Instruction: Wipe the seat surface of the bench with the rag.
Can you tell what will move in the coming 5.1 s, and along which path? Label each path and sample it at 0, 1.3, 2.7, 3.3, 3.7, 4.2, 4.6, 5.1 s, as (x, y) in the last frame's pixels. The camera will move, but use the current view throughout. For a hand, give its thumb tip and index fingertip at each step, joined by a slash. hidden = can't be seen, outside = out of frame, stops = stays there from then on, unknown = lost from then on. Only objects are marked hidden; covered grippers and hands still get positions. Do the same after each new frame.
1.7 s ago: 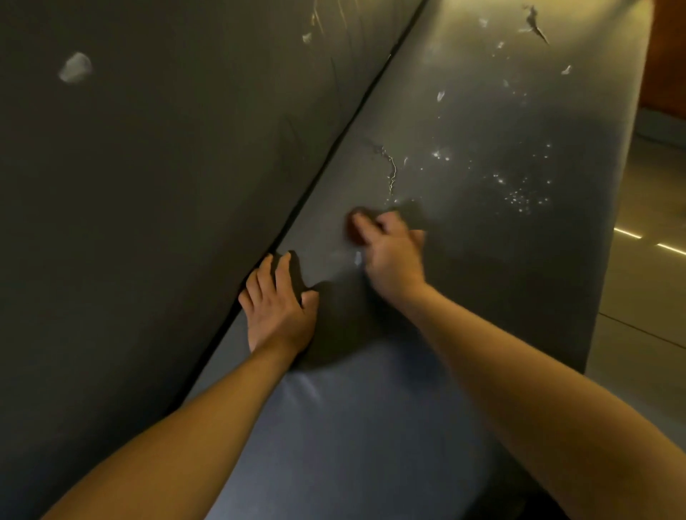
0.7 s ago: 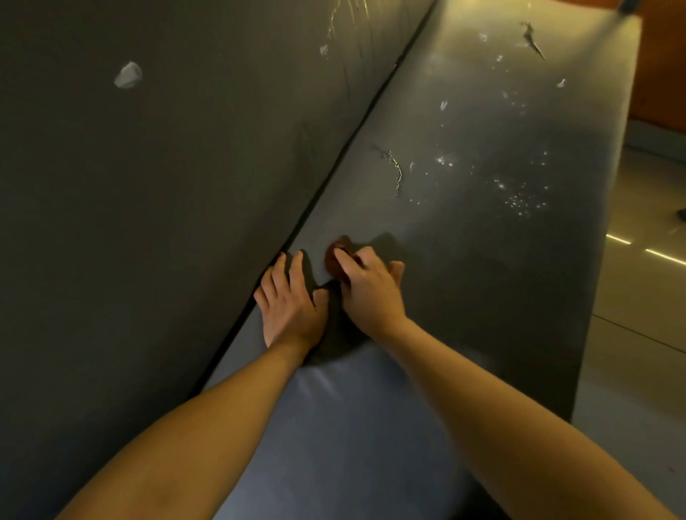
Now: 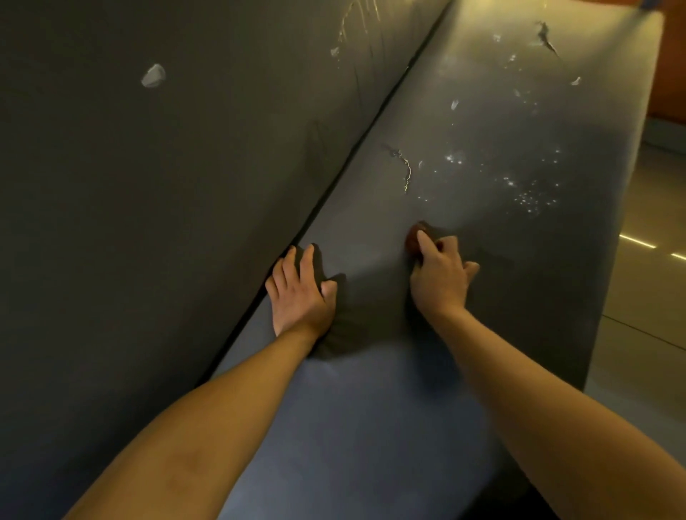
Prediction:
dark red rag: (419, 240) (352, 255) (394, 295) (374, 260) (471, 259) (573, 270) (588, 285) (653, 294)
left hand: (325, 284)/(305, 249) (350, 271)/(347, 250) (388, 308)/(396, 286) (399, 243)/(394, 220) (486, 267)/(493, 246) (590, 277)/(594, 251) (606, 295)/(615, 272) (643, 272)/(649, 262)
right hand: (419, 262)/(423, 233) (413, 308)/(419, 273) (410, 323)/(398, 295) (487, 301)/(493, 267) (536, 300)/(535, 275) (597, 304)/(591, 284) (612, 317)/(602, 297) (648, 299)/(661, 276)

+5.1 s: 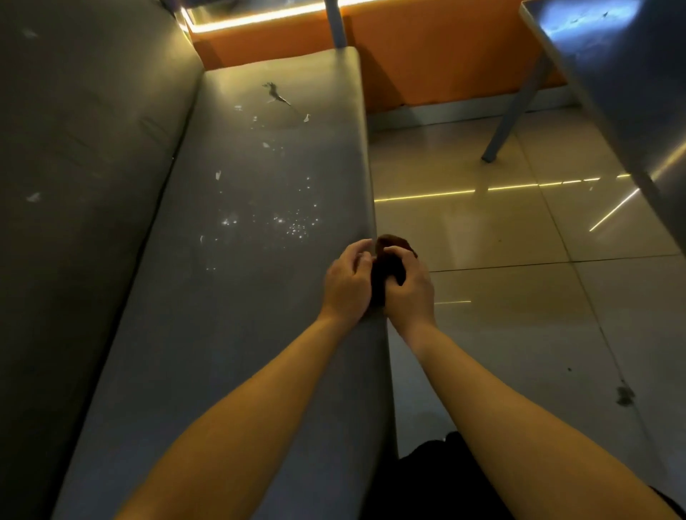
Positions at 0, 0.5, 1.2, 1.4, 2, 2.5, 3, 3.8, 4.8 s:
dark red rag: (389, 265) (345, 251) (376, 233) (382, 219) (380, 251) (384, 272) (315, 236) (327, 246) (307, 198)
left hand: (366, 256)/(372, 244) (330, 254)/(324, 233) (340, 252)/(342, 229) (363, 241)/(361, 224) (362, 243)/(360, 224) (363, 243)/(359, 225) (315, 233)/(311, 219) (332, 260)/(333, 239) (322, 204)/(319, 187)
right hand: (387, 271)/(387, 249) (342, 264)/(332, 247) (376, 247)/(376, 225) (382, 229)/(383, 209) (377, 246)/(370, 248) (386, 263)/(380, 271) (313, 241)/(310, 226) (343, 251)/(347, 227) (373, 248)/(369, 229)

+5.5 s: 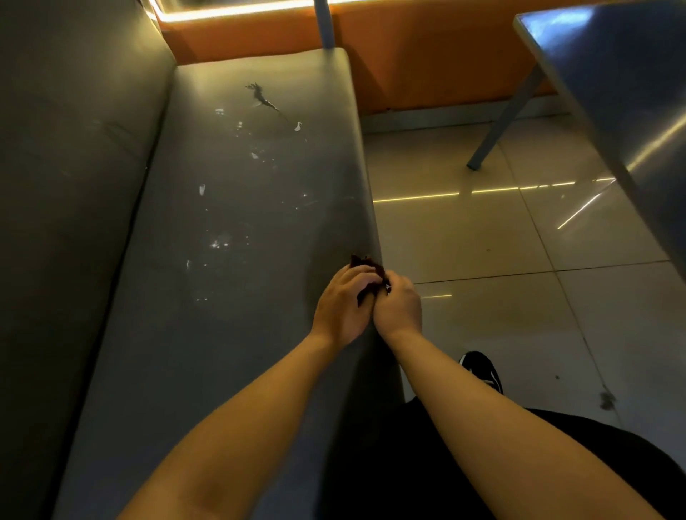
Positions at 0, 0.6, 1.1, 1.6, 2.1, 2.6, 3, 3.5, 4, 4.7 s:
dark red rag: (367, 274) (325, 271) (301, 257) (307, 277) (339, 296) (376, 239) (388, 253) (313, 275) (277, 278) (189, 271)
left hand: (373, 297)/(378, 281) (342, 285)/(338, 264) (316, 271)/(309, 249) (324, 283)/(322, 261) (351, 309)/(350, 284) (391, 254)/(395, 243) (399, 260)/(400, 247) (295, 261)/(311, 254) (171, 336)/(136, 318) (172, 333)/(134, 318)
right hand: (383, 280)/(377, 275) (380, 286)/(375, 266) (373, 291)/(373, 264) (359, 296)/(356, 267) (378, 289)/(377, 265) (404, 259)/(398, 249) (407, 261)/(395, 259) (303, 289)/(308, 251) (271, 304)/(264, 272) (193, 294)/(174, 273)

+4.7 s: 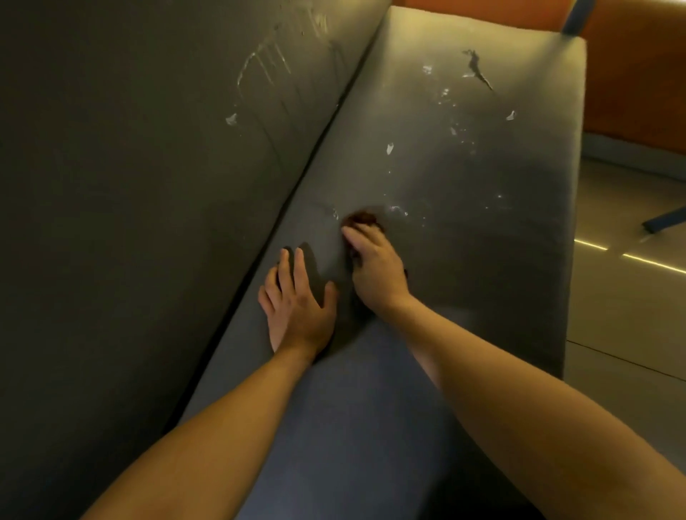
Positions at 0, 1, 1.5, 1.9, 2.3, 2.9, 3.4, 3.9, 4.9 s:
dark red rag: (363, 231) (398, 211) (379, 217) (363, 236) (347, 258) (493, 242) (413, 224) (391, 218) (413, 217)
left hand: (329, 285)/(295, 254) (329, 285)/(301, 251) (329, 285)/(302, 252) (328, 284)/(301, 251) (328, 286)/(302, 253) (387, 270)/(377, 240) (396, 269)/(375, 236) (401, 272)/(367, 231) (398, 269)/(366, 232)
right hand: (359, 255)/(347, 226) (390, 238)/(388, 209) (381, 235)/(377, 211) (361, 248)/(364, 217) (338, 275)/(343, 238) (491, 262)/(504, 221) (420, 242)/(407, 214) (389, 231)/(376, 209) (417, 232)/(407, 219)

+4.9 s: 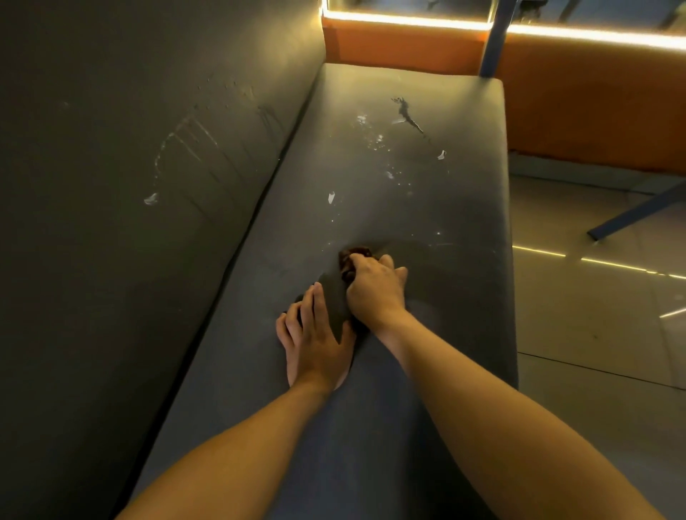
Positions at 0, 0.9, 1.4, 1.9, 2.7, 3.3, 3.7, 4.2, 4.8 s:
dark red rag: (356, 265) (356, 262) (346, 285) (344, 277) (335, 301) (247, 286) (316, 272) (259, 272) (318, 281)
left hand: (347, 319)/(311, 285) (346, 321)/(313, 286) (348, 321)/(314, 286) (350, 322)/(313, 286) (345, 325)/(343, 290) (242, 303)/(235, 272) (320, 293)/(319, 265) (248, 281)/(246, 254) (311, 303)/(317, 274)
right hand: (360, 280)/(351, 267) (377, 268)/(370, 235) (354, 294)/(350, 271) (350, 288)/(347, 280) (340, 320)/(335, 291) (349, 318)/(344, 299) (349, 319)/(343, 292) (351, 322)/(344, 288) (381, 306)/(377, 275)

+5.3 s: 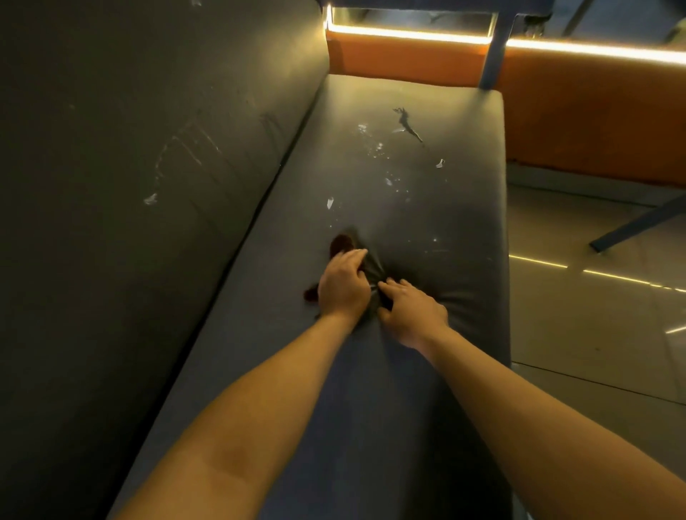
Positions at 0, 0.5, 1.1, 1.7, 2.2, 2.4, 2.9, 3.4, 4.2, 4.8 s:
dark red rag: (336, 262) (307, 244) (386, 250) (402, 247) (467, 256) (507, 276) (499, 283) (548, 305) (497, 265) (493, 255)
left hand: (352, 271)/(358, 249) (317, 254)/(302, 230) (394, 260)/(398, 230) (399, 263)/(408, 239) (481, 273)/(487, 250) (506, 302)/(524, 283) (499, 287)/(507, 273) (545, 282)/(558, 283) (492, 264)/(483, 242) (503, 246)/(490, 222)
right hand: (380, 302)/(378, 276) (382, 306)/(380, 276) (468, 294)/(464, 263) (495, 303)/(490, 279) (496, 304)/(493, 278) (518, 317)/(504, 308) (509, 322)/(495, 303) (534, 308)/(556, 289) (512, 252)/(506, 245) (498, 239)/(486, 242)

